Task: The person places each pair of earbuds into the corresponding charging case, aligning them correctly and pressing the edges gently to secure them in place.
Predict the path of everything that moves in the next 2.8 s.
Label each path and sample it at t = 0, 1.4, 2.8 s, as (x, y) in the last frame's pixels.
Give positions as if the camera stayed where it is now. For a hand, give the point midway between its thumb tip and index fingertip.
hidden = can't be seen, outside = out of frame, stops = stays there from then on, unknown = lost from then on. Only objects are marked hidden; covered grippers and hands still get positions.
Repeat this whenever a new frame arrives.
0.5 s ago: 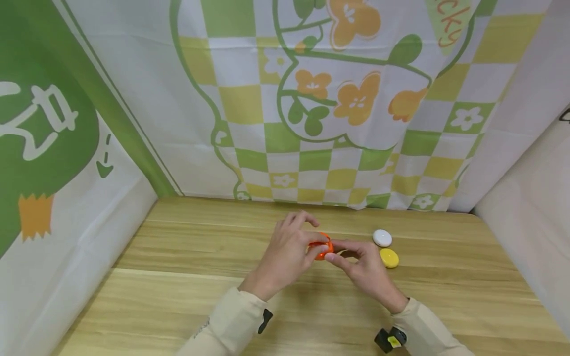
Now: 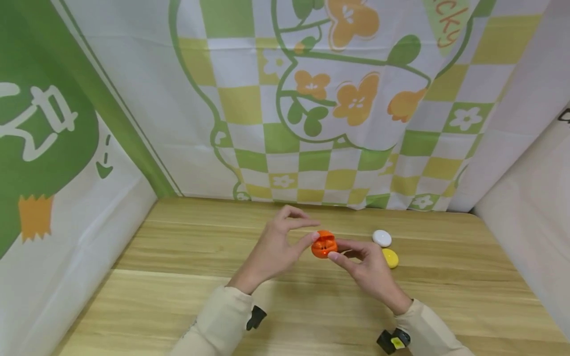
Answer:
orange earbud charging case: (324, 245) (322, 246) (373, 269)
left hand: (312, 230) (309, 241) (293, 239)
right hand: (320, 246) (317, 245) (360, 270)

